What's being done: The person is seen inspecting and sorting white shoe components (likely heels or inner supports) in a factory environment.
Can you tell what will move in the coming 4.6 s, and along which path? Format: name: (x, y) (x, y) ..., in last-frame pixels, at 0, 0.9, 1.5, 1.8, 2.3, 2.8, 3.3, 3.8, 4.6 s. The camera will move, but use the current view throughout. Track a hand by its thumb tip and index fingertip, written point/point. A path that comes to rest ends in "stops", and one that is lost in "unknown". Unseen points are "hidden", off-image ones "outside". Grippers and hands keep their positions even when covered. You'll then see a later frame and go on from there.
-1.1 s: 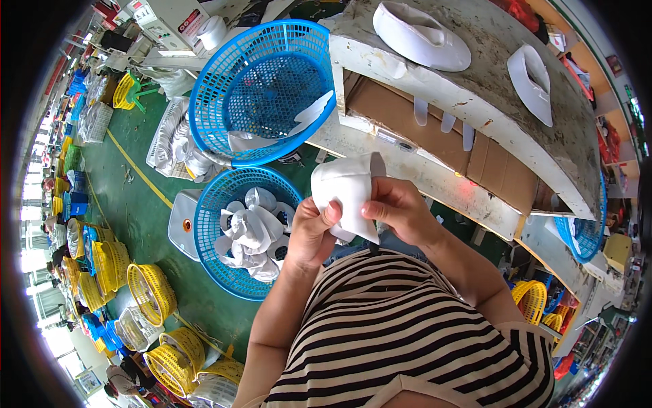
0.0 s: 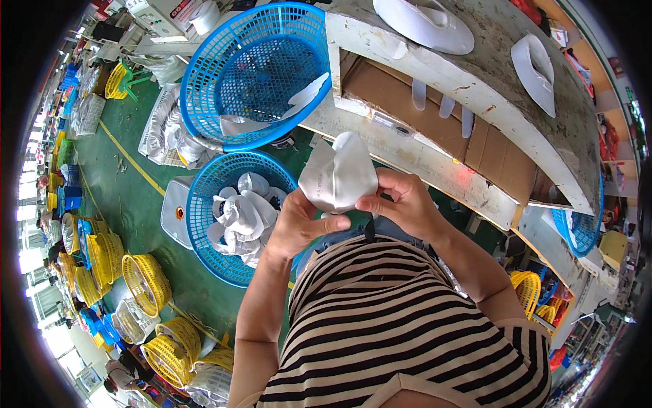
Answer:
white fabric shoe upper: (339, 175) (347, 194) (347, 182) (334, 186) (340, 178) (331, 185) (346, 176) (339, 178) (354, 175)
left hand: (344, 215)/(341, 185) (333, 217)/(345, 192) (341, 189)/(345, 181) (313, 175)/(327, 164) (314, 174)/(325, 166) (297, 160)/(318, 158) (291, 169)/(318, 187) (332, 187)/(337, 170) (313, 182)/(334, 165)
right hand: (361, 207)/(356, 193) (371, 182)/(359, 195) (370, 171)/(358, 188) (407, 135)/(378, 165) (382, 139)/(365, 154) (354, 192)/(352, 194) (373, 182)/(362, 163) (369, 177)/(354, 172) (392, 157)/(375, 154)

